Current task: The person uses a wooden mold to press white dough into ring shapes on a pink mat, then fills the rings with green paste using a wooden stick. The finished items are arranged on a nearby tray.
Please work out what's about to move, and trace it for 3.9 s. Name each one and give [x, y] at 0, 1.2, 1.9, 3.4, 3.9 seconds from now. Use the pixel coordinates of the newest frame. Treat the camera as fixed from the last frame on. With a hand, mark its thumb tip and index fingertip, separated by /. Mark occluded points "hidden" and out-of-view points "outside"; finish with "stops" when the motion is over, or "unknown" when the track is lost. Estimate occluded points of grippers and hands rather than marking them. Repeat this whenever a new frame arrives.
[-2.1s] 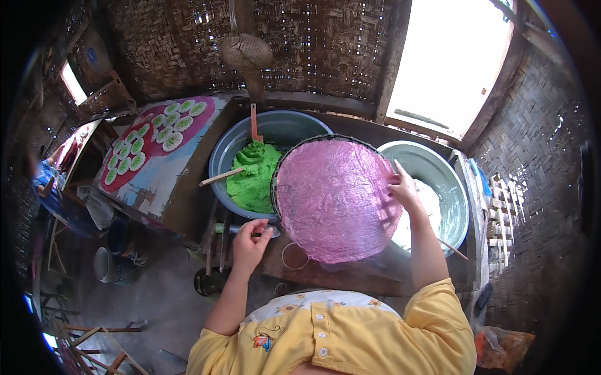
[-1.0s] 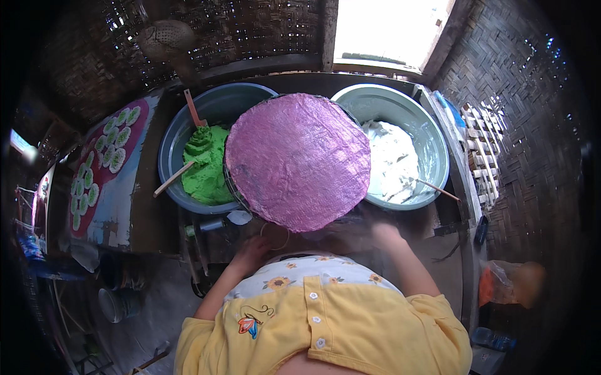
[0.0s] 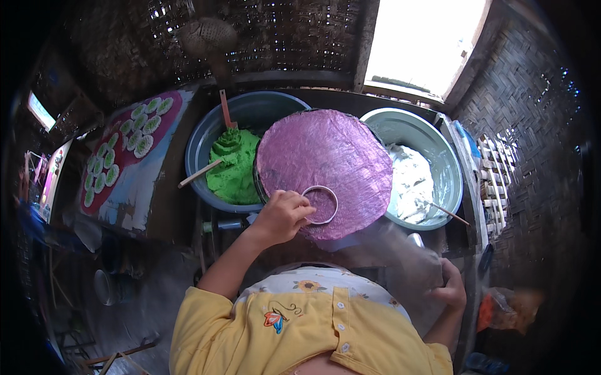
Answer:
wooden press half with dough cylinder: [408, 267] [343, 160] [145, 176] [101, 228] [294, 196]
wooden press half with plunger: [418, 262] [495, 171] [225, 158] [200, 235] [271, 196]
wooden-handled white dough spatula: [446, 212] [446, 212] [441, 202] [440, 206] [368, 185]
left hand: [306, 222]/[314, 210] [376, 168]/[369, 143] [138, 171]/[156, 150] [114, 230]/[118, 211] [305, 194]/[302, 159]
right hand: [427, 294]/[429, 262] [523, 158]/[540, 151] [447, 205]/[447, 207] [438, 209]/[438, 207] [374, 201]/[359, 190]

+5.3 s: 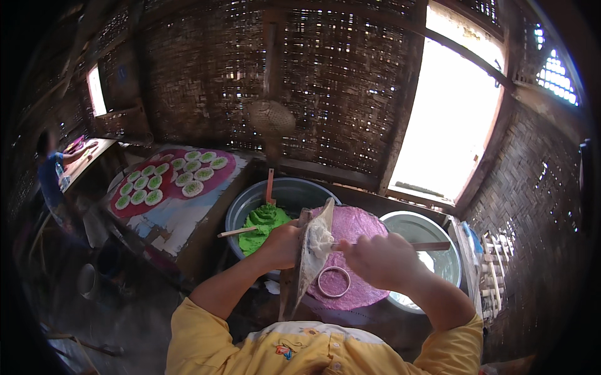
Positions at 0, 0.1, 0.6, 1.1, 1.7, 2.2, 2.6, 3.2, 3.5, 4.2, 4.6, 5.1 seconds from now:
wooden press half with dough cylinder: [316, 246] [300, 242] [294, 234] [310, 240] [230, 189] [301, 264] [323, 271] [339, 260] [355, 280] [350, 275] [338, 259] [342, 273]
wooden press half with plunger: [294, 258] [285, 256] [288, 254] [308, 273] [310, 237] [376, 246] [340, 250] [367, 244] [375, 235] [369, 259] [351, 247] [356, 262]
wooden-handled white dough spatula: [376, 247] [379, 241] [351, 243] [352, 242] [421, 288] stops
left hand: [314, 251]/[314, 232] [304, 241]/[302, 222] [304, 237]/[293, 211] [312, 238]/[302, 213] [251, 194]/[257, 182] [309, 288]/[323, 251] [318, 286]/[325, 262] [334, 283]/[346, 251] [314, 218]/[336, 159] [304, 212]/[320, 214] [290, 197]/[303, 202] [300, 214]/[313, 222]
right hand: [356, 252]/[357, 248] [382, 240]/[383, 232] [351, 252]/[355, 246] [356, 245]/[359, 238] [424, 266]/[435, 246] [385, 268]/[365, 231] [349, 294]/[345, 261] [372, 297]/[356, 281] [417, 272]/[362, 305] [393, 283]/[380, 294] [376, 274]/[373, 280] [383, 291]/[379, 299]

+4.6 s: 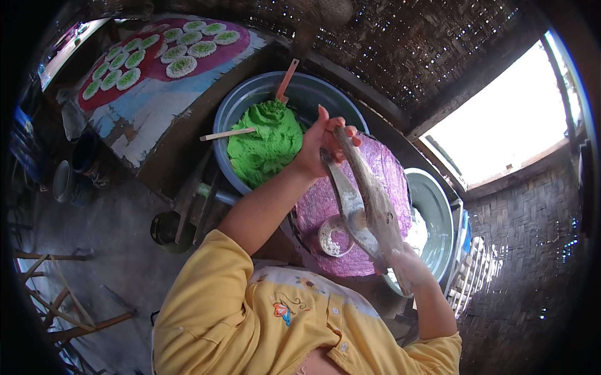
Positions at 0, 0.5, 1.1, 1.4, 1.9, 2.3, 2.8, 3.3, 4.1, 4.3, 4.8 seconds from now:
thin white ring mold: [336, 236] [336, 236] [336, 236] [333, 238] [335, 238] [326, 198] stops
wooden press half with dough cylinder: [356, 216] [354, 234] [321, 184] [268, 181] [270, 182] [280, 185] [320, 168] [356, 192] [353, 184] [346, 194] [347, 163]
wooden press half with plunger: [377, 208] [375, 228] [335, 177] [233, 167] [232, 178] [242, 178] [351, 166] [378, 182] [361, 178] [354, 191] [353, 153]
left hand: [318, 108]/[337, 123] [323, 134]/[340, 153] [335, 198]/[342, 164] [277, 166]/[277, 167] [280, 170]/[282, 163] [283, 172]/[286, 158] [323, 181]/[324, 143] [312, 84]/[353, 85] [306, 98]/[334, 103] [294, 106]/[325, 114] [334, 128]/[345, 121]
right hand: [391, 252]/[379, 248] [390, 275]/[378, 274] [362, 232]/[357, 213] [356, 233]/[359, 234] [358, 231]/[360, 231] [350, 195]/[352, 196] [370, 209]/[336, 212] [400, 204]/[372, 220] [387, 204]/[383, 223] [378, 218]/[375, 234] [367, 181]/[358, 187]

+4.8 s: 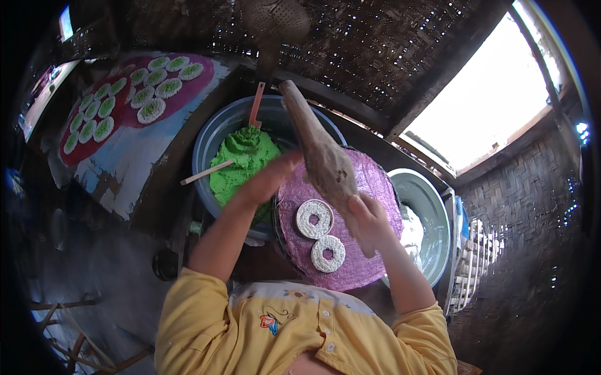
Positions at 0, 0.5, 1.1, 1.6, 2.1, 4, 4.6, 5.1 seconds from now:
thin white ring mold: [315, 218] [313, 219] [315, 222] [314, 216] [309, 182] stops
wooden press half with dough cylinder: [327, 183] [240, 204] [239, 211] [239, 213] [241, 217] [138, 243] [63, 194] [78, 195]
wooden press half with plunger: [331, 172] [217, 197] [215, 209] [210, 208] [218, 213] [252, 209] [179, 198] [178, 217]
wooden-handled white dough spatula: [416, 277] [416, 277] [416, 277] [416, 277] [416, 277] [413, 265] [432, 261] [417, 273]
left hand: [306, 154]/[318, 141] [252, 192]/[245, 157] [252, 199]/[245, 170] [209, 197]/[230, 172] [239, 201]/[244, 172] [127, 251]/[153, 224] [88, 251]/[100, 211] [94, 254]/[95, 205]
right hand: [349, 198]/[342, 204] [337, 218]/[340, 219] [338, 214]/[339, 215] [336, 208]/[339, 208] [330, 179]/[334, 180] [411, 269]/[411, 269] [427, 266]/[426, 267] [412, 279]/[403, 278]

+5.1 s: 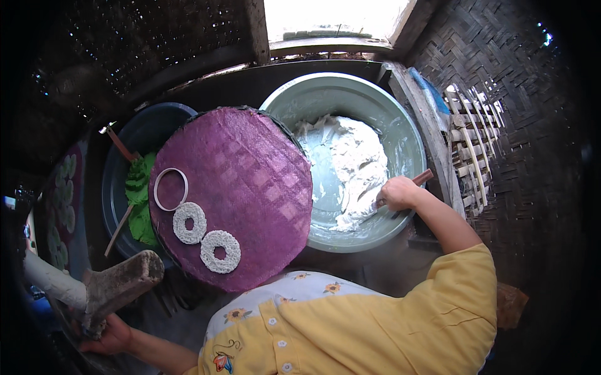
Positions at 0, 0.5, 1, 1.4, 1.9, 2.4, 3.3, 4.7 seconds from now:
wooden press half with dough cylinder: [58, 321] [63, 326] [114, 274] [125, 279] [143, 252] [132, 249] [133, 253] [129, 236]
wooden press half with plunger: [108, 289] [115, 300] [162, 296] [163, 317] [149, 279] [142, 278] [144, 285] [174, 275]
wooden-handled white dough spatula: [396, 192] [404, 199] [329, 156] [216, 215] [198, 280] [191, 230] [156, 262] [198, 259]
left hand: [79, 343]/[69, 317] [80, 350]/[65, 313] [120, 273]/[103, 253] [136, 293]/[118, 248] [154, 266]/[131, 231] [141, 259]/[115, 229] [132, 257]/[114, 234] [125, 236]/[115, 208]
right hand: [392, 203]/[381, 205] [395, 209]/[391, 205] [348, 209]/[328, 185] [210, 267]/[190, 248] [131, 328]/[112, 321] [160, 298]/[162, 270] [129, 309]/[123, 315] [184, 277]/[176, 280]

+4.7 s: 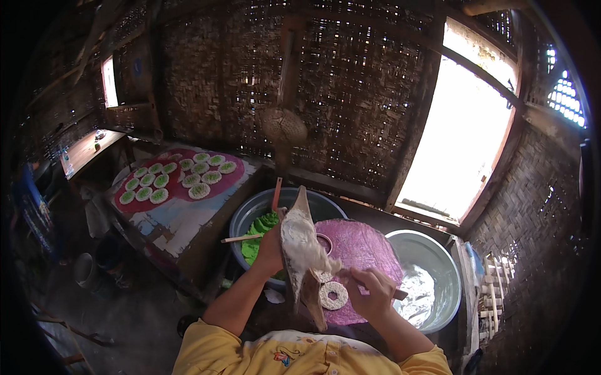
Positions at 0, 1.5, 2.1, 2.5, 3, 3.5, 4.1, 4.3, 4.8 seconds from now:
wooden press half with dough cylinder: [299, 244] [297, 257] [314, 256] [333, 234] [334, 232] [321, 230] [327, 239] [315, 228] [284, 229]
wooden press half with plunger: [306, 286] [369, 240] [325, 231] [369, 212] [354, 214] [334, 217] [339, 229] [327, 220] [288, 222]
wooden-handled white dough spatula: [352, 277] hidden hidden [411, 319] [411, 319] [411, 319] [411, 319] [411, 319] hidden
left hand: [303, 241]/[301, 224] [306, 276]/[317, 249] [320, 275]/[328, 239] [309, 207]/[332, 176] [303, 173]/[321, 167] [280, 180]/[295, 176] [289, 189]/[301, 188] [274, 173]/[298, 170] [297, 230]/[292, 214]
right hand: [352, 275]/[354, 271] [366, 268]/[375, 218] [318, 280]/[319, 236] [375, 252]/[342, 255] [381, 233]/[357, 253] [355, 238]/[349, 251] [353, 251]/[357, 259] [338, 247]/[343, 246] [331, 238]/[334, 238]

